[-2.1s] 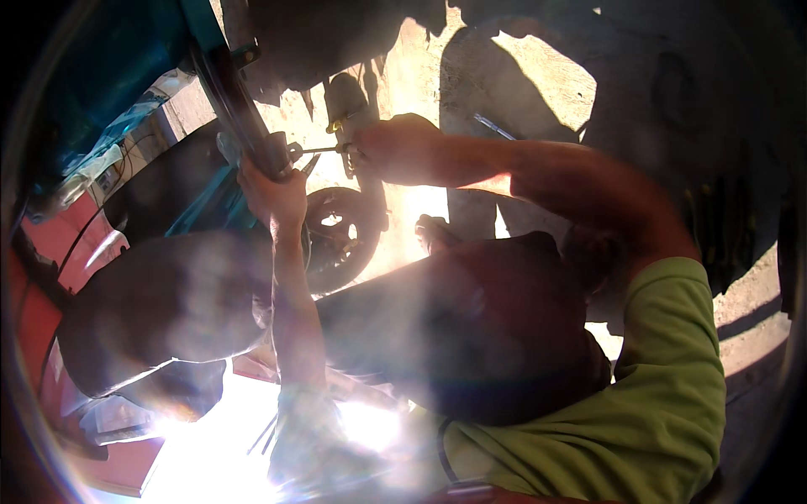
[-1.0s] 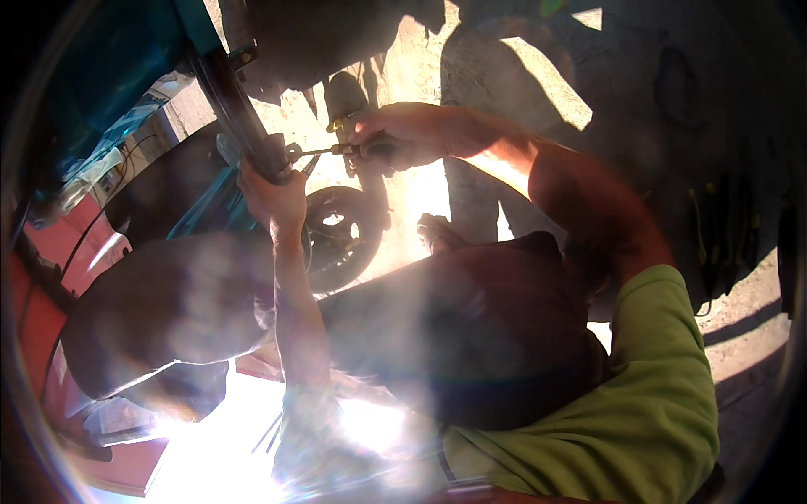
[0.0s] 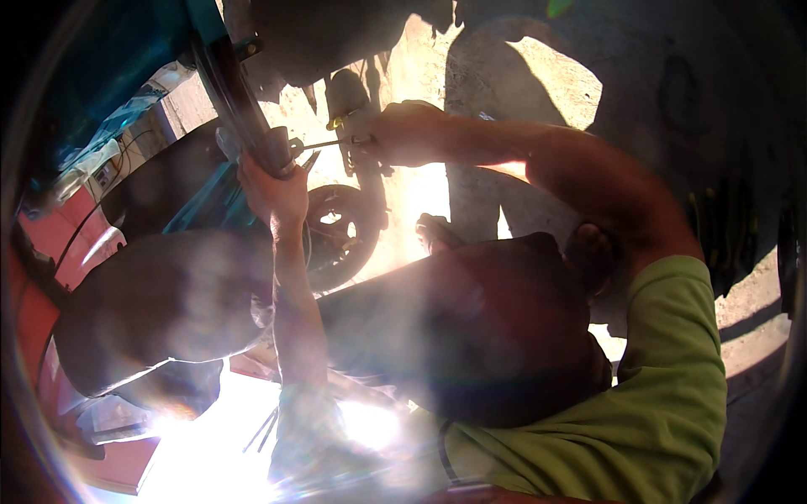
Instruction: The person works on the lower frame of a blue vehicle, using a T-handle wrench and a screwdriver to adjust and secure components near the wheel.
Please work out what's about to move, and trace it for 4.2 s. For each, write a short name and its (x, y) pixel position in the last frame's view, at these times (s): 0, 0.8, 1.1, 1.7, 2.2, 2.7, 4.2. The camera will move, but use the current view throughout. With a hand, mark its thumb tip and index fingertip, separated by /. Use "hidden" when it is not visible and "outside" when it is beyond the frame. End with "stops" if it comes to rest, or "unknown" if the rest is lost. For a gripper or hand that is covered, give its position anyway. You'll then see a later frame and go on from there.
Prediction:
right hand: (367, 150)/(372, 146) (374, 139)/(361, 127) (378, 151)/(357, 132) (368, 160)/(376, 168) (354, 134)/(359, 149) (360, 144)/(375, 148) (365, 147)/(373, 143)

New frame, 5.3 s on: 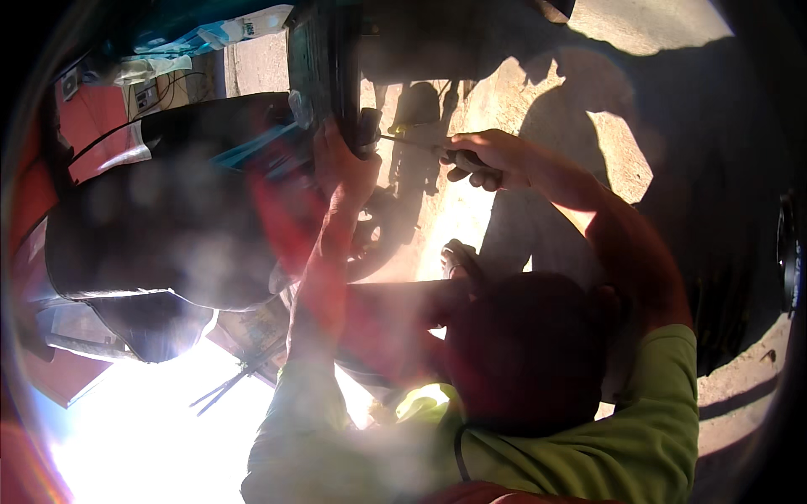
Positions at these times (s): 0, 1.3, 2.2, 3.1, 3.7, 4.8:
left hand: (368, 147)/(331, 115) (373, 145)/(337, 114) (376, 144)/(339, 112) (376, 141)/(339, 111) (374, 144)/(336, 111) (411, 138)/(426, 140)
right hand: (447, 138)/(449, 163) (451, 148)/(451, 150) (466, 129)/(457, 143) (461, 150)/(459, 156) (456, 132)/(451, 148) (461, 152)/(465, 140)

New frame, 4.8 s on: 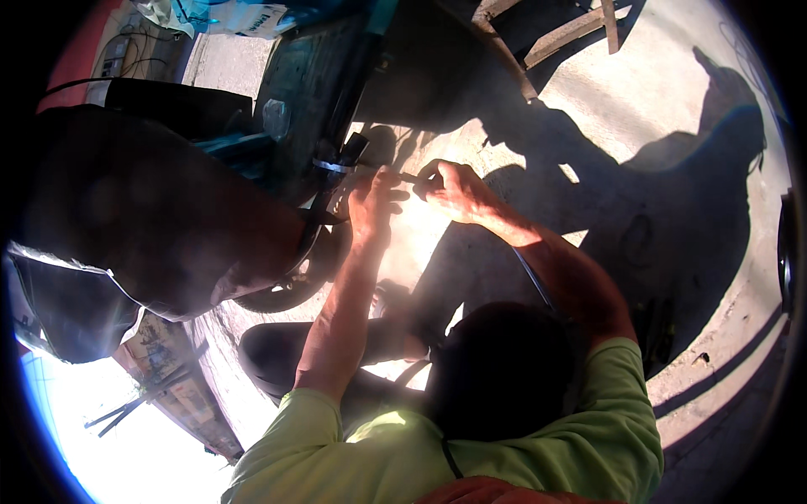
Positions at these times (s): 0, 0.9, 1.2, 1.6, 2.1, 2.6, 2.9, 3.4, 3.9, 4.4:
yellow and black screwdriver: (414, 180) (418, 180) (422, 192) (414, 199) (396, 198) (405, 195) (399, 195) (396, 194) stops
left hand: (385, 171)/(394, 177) (381, 169)/(398, 172) (393, 180)/(401, 177) (380, 177)/(393, 184) (362, 175)/(375, 178) (331, 175)/(357, 166) (321, 177)/(352, 168) (315, 183)/(346, 173) stops
right hand: (424, 194)/(428, 183) (437, 200)/(448, 188) (434, 209)/(443, 204) (424, 212)/(428, 221) (417, 219)/(417, 211) (422, 219)/(422, 206) (418, 213)/(417, 206) (411, 212)/(407, 206) (412, 216)/(405, 211) (408, 210)/(403, 214)

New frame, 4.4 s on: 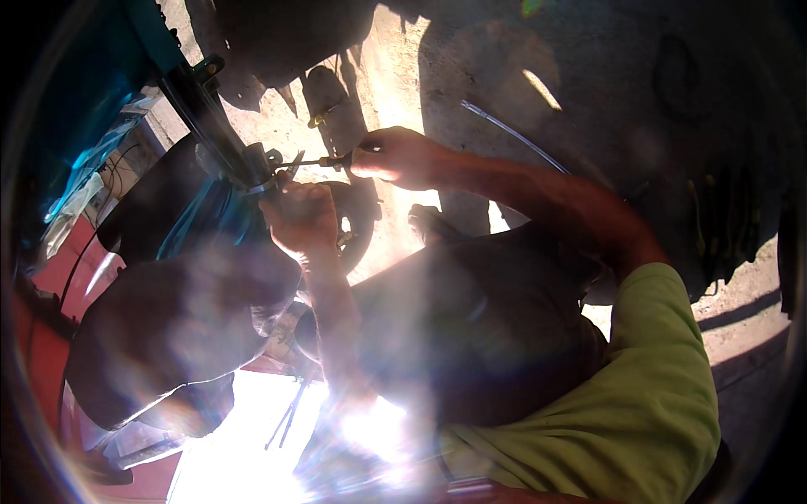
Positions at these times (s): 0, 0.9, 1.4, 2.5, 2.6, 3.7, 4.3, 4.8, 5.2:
yellow and black screwdriver: (332, 161) (331, 146) (317, 146) (294, 133) (294, 133) (283, 141) (285, 146) (304, 154) (386, 180)
left hand: (258, 205)/(280, 171) (311, 146)/(325, 141) (303, 150)/(313, 141) (295, 169)/(245, 179) (295, 170)/(246, 178) (289, 182)/(252, 176) (281, 179)/(249, 177) stops
right hand: (352, 168)/(361, 164) (343, 160)/(345, 144) (347, 155)/(341, 134) (287, 153)/(294, 160) (289, 154)/(296, 161) (283, 160)/(293, 176) (279, 170)/(292, 180) (283, 156)/(299, 169) (408, 217)/(400, 199)

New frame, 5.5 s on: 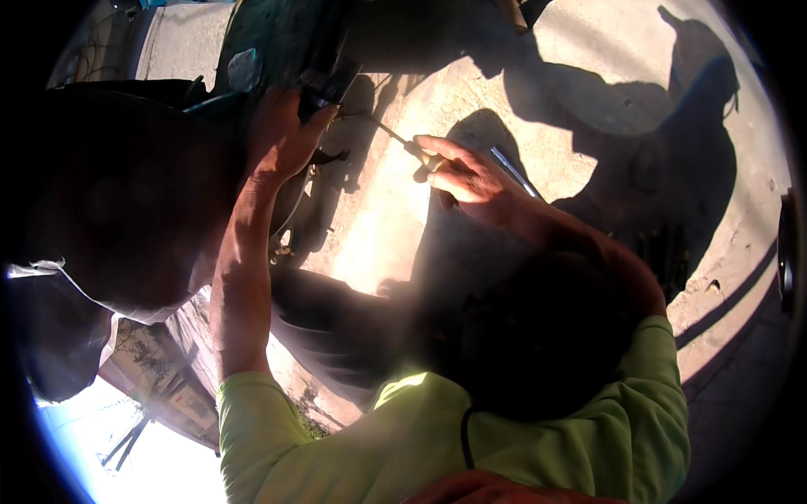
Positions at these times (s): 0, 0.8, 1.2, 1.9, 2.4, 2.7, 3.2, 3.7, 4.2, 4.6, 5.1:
yellow and black screwdriver: (414, 149) (403, 149) (398, 145) (394, 145) (393, 143) (404, 127) (402, 140) (412, 131) (410, 125) (405, 139) (403, 135)
left hand: (330, 109)/(309, 90) (332, 122)/(309, 88) (325, 120)/(309, 92) (326, 120)/(307, 90) (328, 120)/(311, 87) (328, 114)/(312, 87) (325, 117)/(307, 89) (323, 114)/(307, 87) (319, 118)/(303, 86) stops
right hand: (434, 179)/(418, 146) (416, 177)/(408, 142) (413, 175)/(403, 140) (409, 177)/(399, 136) (405, 168)/(397, 161) (424, 146)/(413, 111) (414, 133)/(406, 150) (415, 144)/(421, 148) (425, 149)/(428, 134) (420, 129)/(416, 150) (408, 145)/(412, 154)

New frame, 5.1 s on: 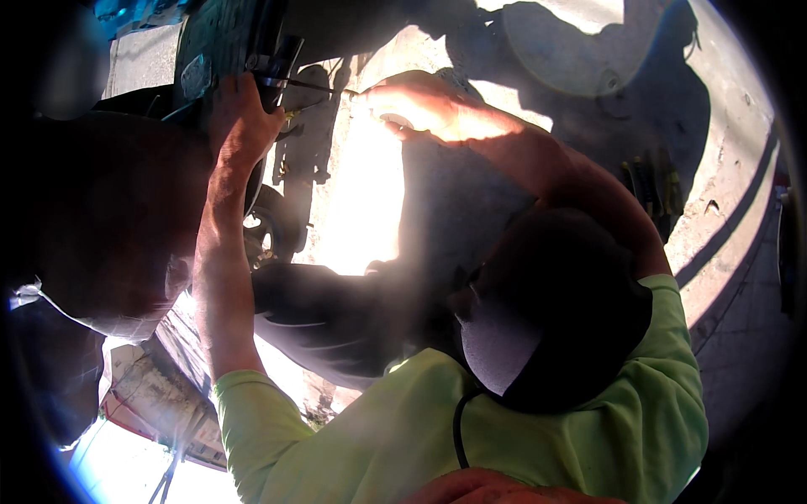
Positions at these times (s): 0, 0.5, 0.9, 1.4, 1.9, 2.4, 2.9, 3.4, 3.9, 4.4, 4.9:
yellow and black screwdriver: (356, 96) (363, 87) (357, 98) (362, 86) (362, 95) (358, 94) (391, 98) (330, 85) (321, 87) (370, 93) (359, 102)
right hand: (363, 104)/(369, 114) (390, 112)/(390, 96) (367, 90)/(362, 119) (386, 60)/(376, 84) (382, 118)/(383, 102) (378, 118)/(375, 97) (390, 107)/(388, 116) (310, 76)/(295, 90) (298, 77)/(295, 93) (350, 105)/(346, 113) (381, 128)/(370, 112)

